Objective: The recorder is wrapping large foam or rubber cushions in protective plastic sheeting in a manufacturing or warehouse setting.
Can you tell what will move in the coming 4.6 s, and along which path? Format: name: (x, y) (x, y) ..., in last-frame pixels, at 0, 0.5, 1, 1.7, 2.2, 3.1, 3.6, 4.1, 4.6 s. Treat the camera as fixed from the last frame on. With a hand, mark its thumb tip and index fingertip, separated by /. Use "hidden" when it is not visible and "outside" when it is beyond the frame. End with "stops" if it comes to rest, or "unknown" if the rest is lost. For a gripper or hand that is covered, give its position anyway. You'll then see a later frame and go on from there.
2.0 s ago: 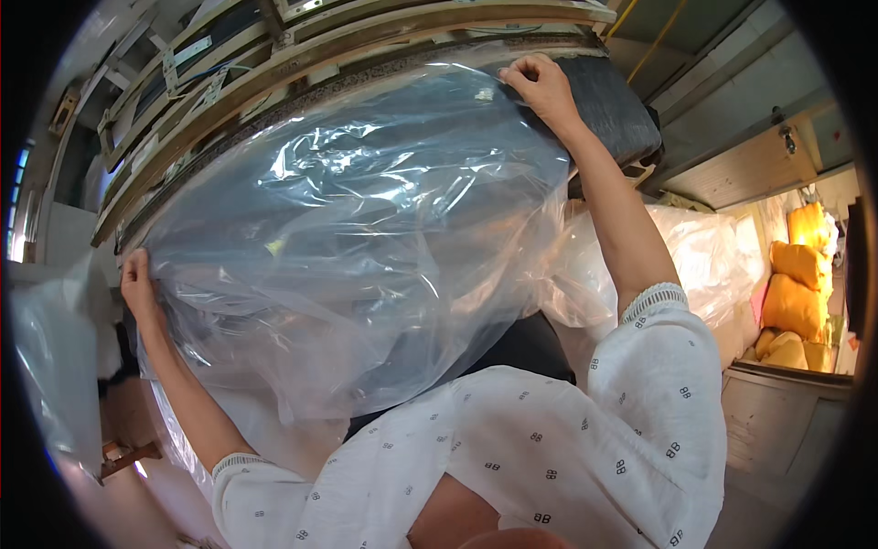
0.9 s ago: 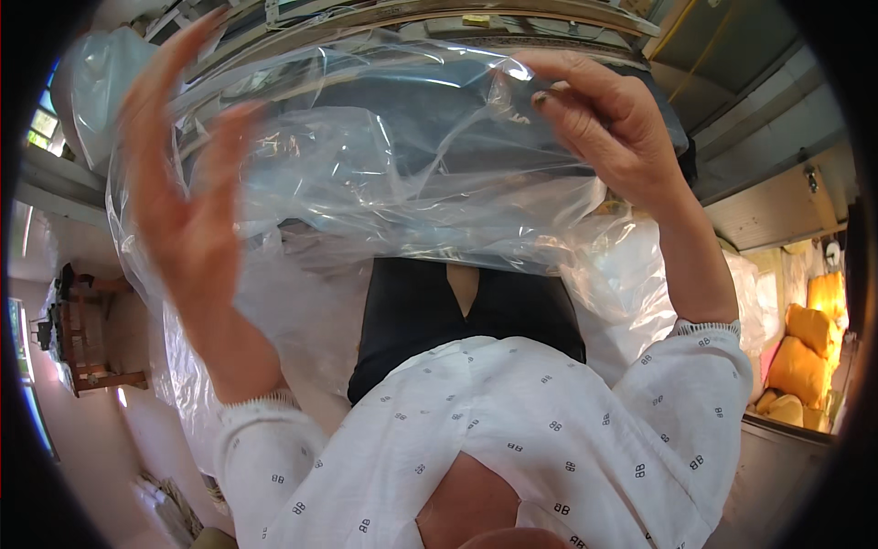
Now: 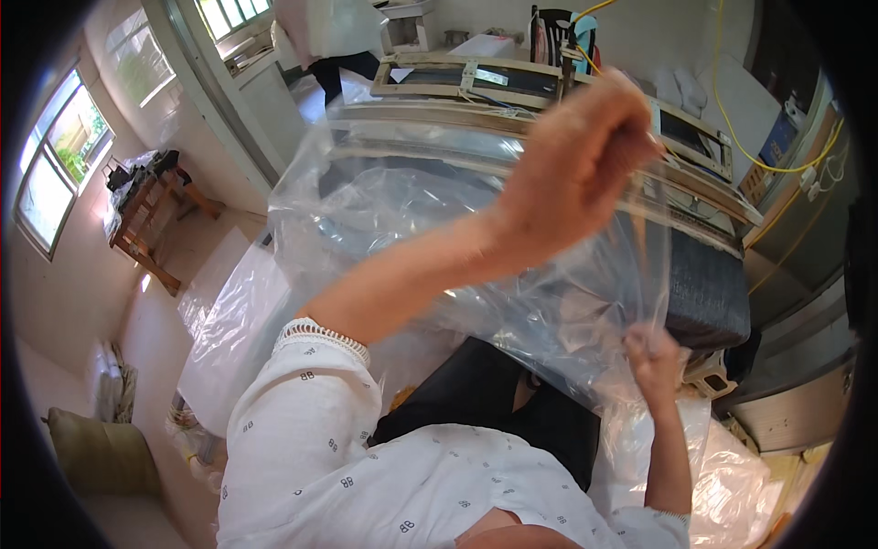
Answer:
large clear plastic sheet: (466, 254) (525, 331) (569, 307) (600, 313) (602, 314) (607, 276) (607, 276) (607, 276) (569, 264)
smaller clear plastic sheet: hidden hidden hidden (653, 467) (649, 483) (755, 517) hidden (453, 326) (409, 300)
left hand: (650, 146)/(640, 135) (361, 159)/(362, 148) (291, 171)/(286, 167) (532, 223)/(534, 218) (561, 203)/(548, 201) (682, 453)/(704, 430) (656, 345)/(665, 327) (364, 273)/(363, 251) (354, 240)/(349, 220)
right hand: (631, 339)/(632, 339) (755, 423)/(755, 424) (718, 300)/(734, 292) (747, 403)/(744, 405) (659, 438)/(649, 453) (708, 428)/(721, 418) unknown

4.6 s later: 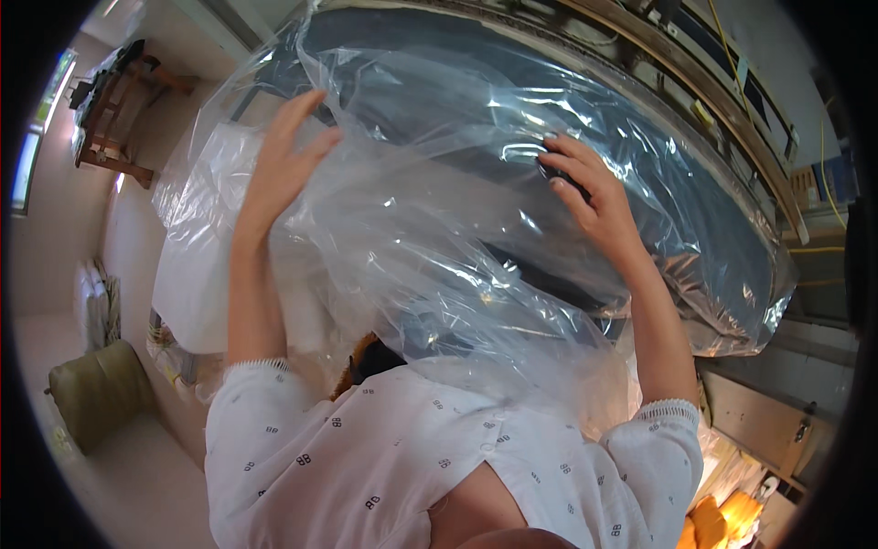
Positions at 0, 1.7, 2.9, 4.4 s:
large clear plastic sheet: (617, 192) (536, 132) (656, 222) (547, 190)
smaller clear plastic sheet: (425, 247) (387, 194) (631, 273) (556, 233)
left hand: (335, 130)/(327, 100) (322, 23)/(318, 23) (284, 28)/(278, 28) outside
right hand: (558, 185)/(550, 162) (629, 253)/(624, 243) (819, 308)/(825, 308) (782, 262)/(788, 260)

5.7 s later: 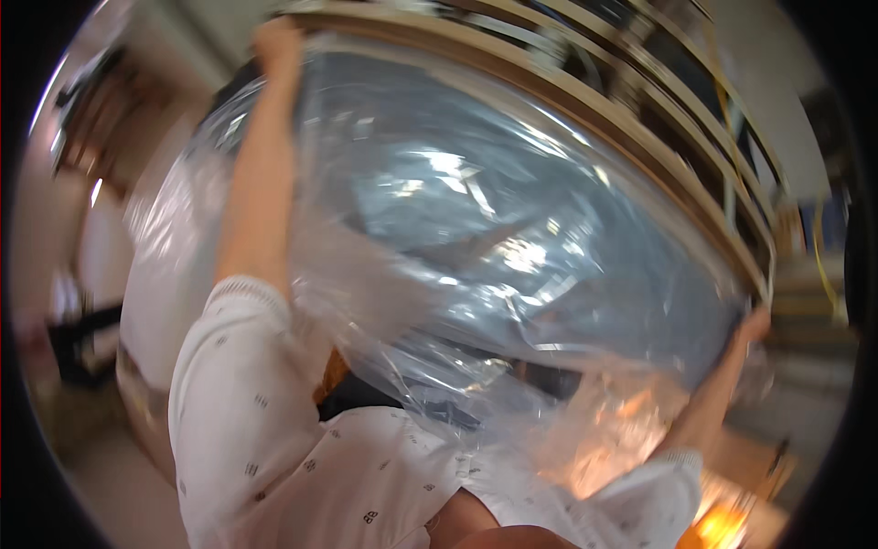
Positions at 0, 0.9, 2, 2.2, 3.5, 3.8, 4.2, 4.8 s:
large clear plastic sheet: (487, 233) (581, 336) (556, 376) (548, 372) (531, 271) (534, 271) (520, 320) (437, 297)
smaller clear plastic sheet: (466, 274) (543, 361) (518, 375) (505, 376) (506, 291) (510, 286) (500, 334) (399, 311)
long wooden heat-sealer bar: (583, 103) (607, 71) (607, 71) (607, 71) (634, 138) (636, 108) stops
left hand: (292, 25)/(285, 31) (479, 169)/(471, 162) (224, 321)/(223, 311) (222, 280)/(223, 272) (332, 35)/(322, 40) (338, 37)/(327, 35) (427, 103)/(419, 85) (288, 241)/(236, 199)
right hand: (757, 297)/(756, 301) (710, 326)/(729, 316) (700, 255)/(709, 245) (704, 260)/(704, 259) (737, 256)/(737, 267) (728, 256)/(723, 265) (741, 330)/(741, 330) (673, 323)/(685, 294)

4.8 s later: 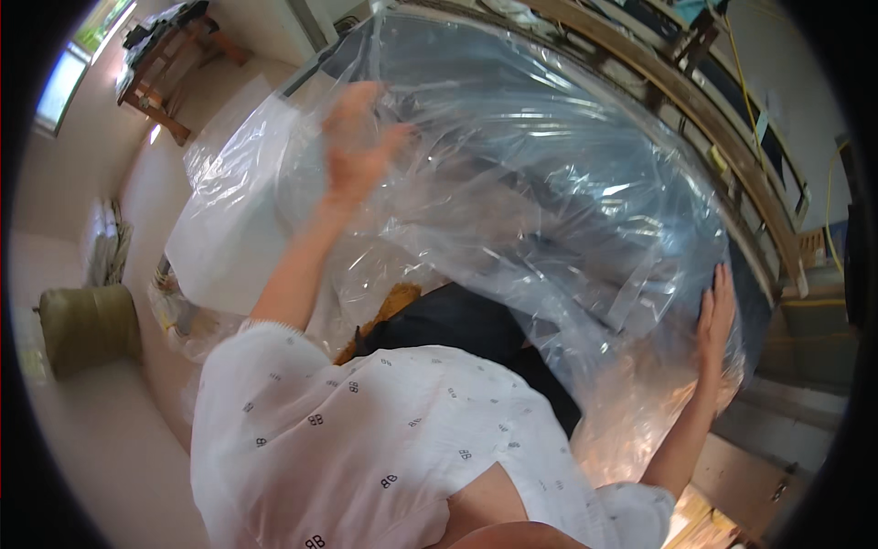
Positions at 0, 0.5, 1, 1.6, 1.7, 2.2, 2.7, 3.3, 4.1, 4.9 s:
large clear plastic sheet: (521, 206) (508, 199) (711, 306) (713, 331) (720, 335) (727, 303) (661, 248) (570, 337) (649, 326) (564, 272)
smaller clear plastic sheet: (487, 213) (447, 193) (594, 209) (593, 358) (600, 358) (576, 361) (453, 275) (468, 324) (545, 228) (482, 245)
left hand: (411, 132)/(381, 86) (271, 143)/(278, 119) (518, 374)/(575, 387) (685, 266)/(695, 235) (651, 289)/(665, 263) (642, 251)/(669, 235) (348, 70)/(348, 38) (256, 24)/(255, 29) (340, 18)/(331, 17) (386, 11)/(384, 15)
right hand: (710, 292)/(721, 267) (475, 276)/(476, 260) unknown

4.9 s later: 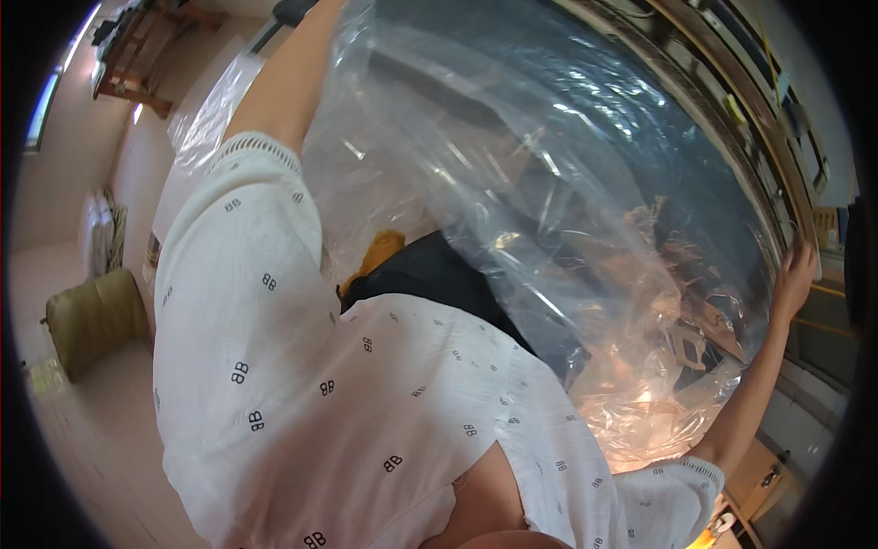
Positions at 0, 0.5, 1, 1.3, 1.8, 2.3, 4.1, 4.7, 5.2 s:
large clear plastic sheet: (562, 220) (570, 195) (560, 140) (574, 139) (595, 180) (656, 279) (558, 187) (568, 154) (559, 138)
smaller clear plastic sheet: (473, 185) (455, 140) (519, 111) (595, 190) (550, 291) (624, 334) (546, 197) (552, 169) (540, 150)
long wooden heat-sealer bar: (741, 89) (741, 89) (741, 89) (741, 89) (741, 89) (741, 89) (741, 89) (741, 89) (650, 26)
right hand: (791, 262)/(799, 256) (349, 184)/(357, 166) (647, 211)/(647, 168) (792, 401)/(800, 379) (738, 397)/(746, 392) (759, 463)/(775, 472) (790, 291)/(796, 287) (787, 274)/(787, 275) (790, 282)/(791, 291)

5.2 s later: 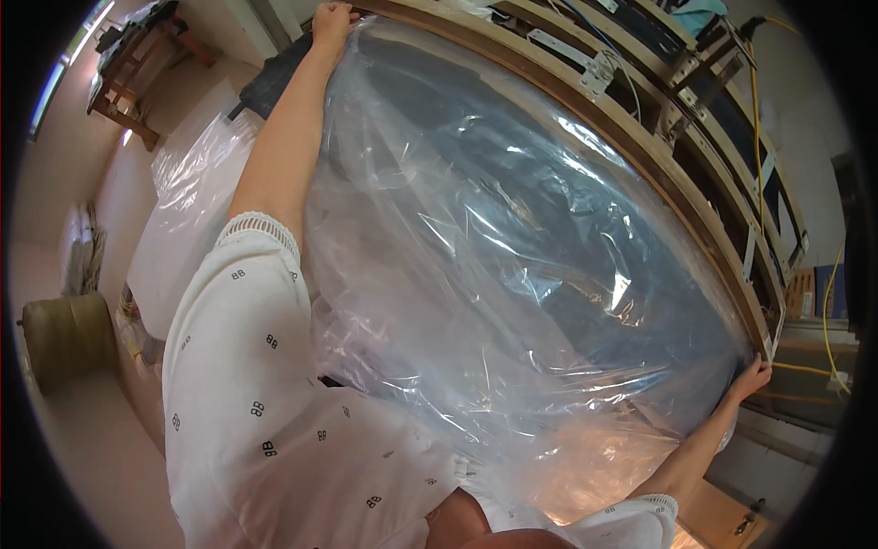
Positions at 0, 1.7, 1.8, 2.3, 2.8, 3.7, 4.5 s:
large clear plastic sheet: (514, 254) (480, 307) (514, 354) (560, 462) (561, 455) (595, 459) (568, 383)
smaller clear plastic sheet: (494, 268) (458, 297) (489, 329) (517, 427) (459, 352) (438, 401) (392, 294)
long wooden heat-sealer bar: (624, 130) (647, 89) stops
left hand: (345, 6)/(345, 6) (258, 52)/(271, 33) (192, 14)/(186, 17) (661, 382)/(673, 355) (242, 72)/(239, 67) (290, 18)/(278, 17) (341, 27)/(323, 27)
right hand: (760, 355)/(760, 362) (736, 426)/(739, 418) (717, 395)/(710, 401) (705, 422)/(697, 427) (613, 436)/(614, 433) (759, 520)/(765, 510) (749, 377)/(752, 378)

